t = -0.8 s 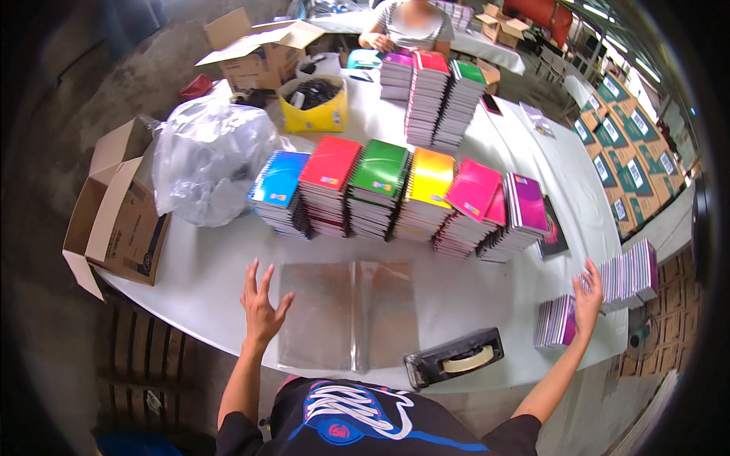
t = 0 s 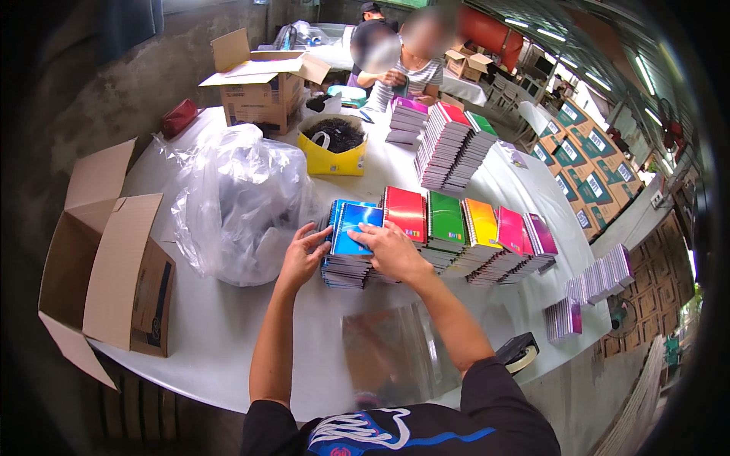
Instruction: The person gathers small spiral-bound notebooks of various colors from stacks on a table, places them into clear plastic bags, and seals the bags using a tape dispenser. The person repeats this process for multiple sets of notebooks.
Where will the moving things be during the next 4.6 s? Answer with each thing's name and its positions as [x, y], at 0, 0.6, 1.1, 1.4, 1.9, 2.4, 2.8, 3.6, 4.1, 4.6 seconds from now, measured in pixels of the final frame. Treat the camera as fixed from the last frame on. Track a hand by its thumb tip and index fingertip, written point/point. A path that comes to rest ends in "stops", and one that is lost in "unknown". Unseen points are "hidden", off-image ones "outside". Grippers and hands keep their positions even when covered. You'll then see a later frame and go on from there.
blue spiral notebooks: [357, 228] [352, 226] [316, 285] [318, 295] [349, 290] [365, 251] [378, 251] [404, 255] [397, 255] [435, 261]
red spiral notebooks: [405, 213] [405, 213] [405, 213] [402, 214] [381, 270] [383, 299] [395, 298] [389, 281] [393, 280] hidden
green spiral notebooks: [446, 218] [446, 218] [446, 218] [446, 218] [446, 218] [445, 219] [471, 212] [421, 308] [427, 303] [479, 310]
yellow spiral notebooks: [481, 223] [481, 223] [481, 223] [481, 223] [481, 223] [481, 223] [479, 223] [476, 223] [487, 243] [450, 319]
left hand: [329, 247]/[330, 228] [334, 244]/[334, 226] [305, 283]/[310, 263] [312, 294]/[311, 272] [342, 281]/[344, 259] [374, 303]/[361, 271] [380, 297]/[374, 271] [401, 307]/[395, 277] [408, 299]/[394, 273] [430, 319]/[425, 286]
right hand: [364, 258]/[351, 233] [368, 246]/[352, 221] [366, 299]/[353, 235] [400, 243]/[396, 209] [385, 304]/[383, 263] [449, 253]/[441, 217] [472, 225]/[470, 204] [479, 254]/[478, 219] [491, 265]/[491, 237] [518, 266]/[517, 226]

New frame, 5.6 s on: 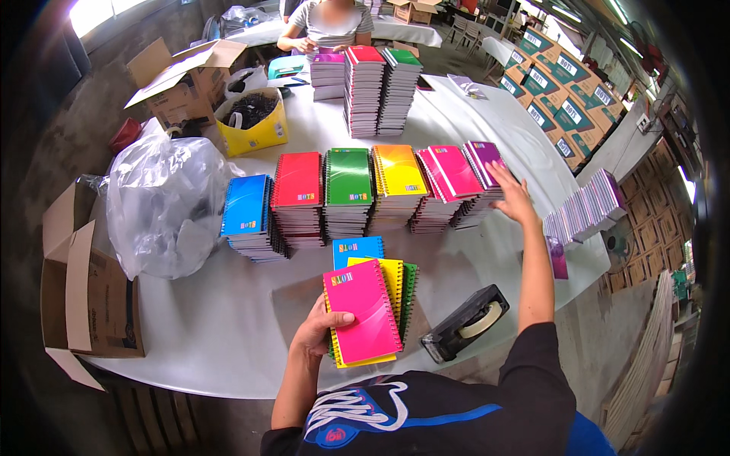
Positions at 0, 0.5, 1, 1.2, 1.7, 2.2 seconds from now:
blue spiral notebooks: [357, 249] [342, 269] [329, 381] hidden hidden hidden
green spiral notebooks: [408, 294] [392, 325] hidden hidden hidden hidden
yellow spiral notebooks: [390, 287] [382, 314] [339, 365] hidden hidden hidden
pink spiral notebook: [363, 311] [364, 331] [373, 345] hidden hidden hidden
purple spiral notebook: [488, 163] [328, 336] [340, 335] hidden hidden hidden
left hand: [350, 316]/[354, 284] [300, 321]/[326, 310] [309, 320]/[313, 314] [299, 337]/[300, 295] [368, 351]/[323, 313] [367, 351]/[325, 318]
right hand: [493, 200]/[491, 166] [382, 291]/[352, 285] [352, 352]/[347, 322] [357, 351]/[357, 302] [355, 357]/[356, 306] [352, 352]/[348, 319]

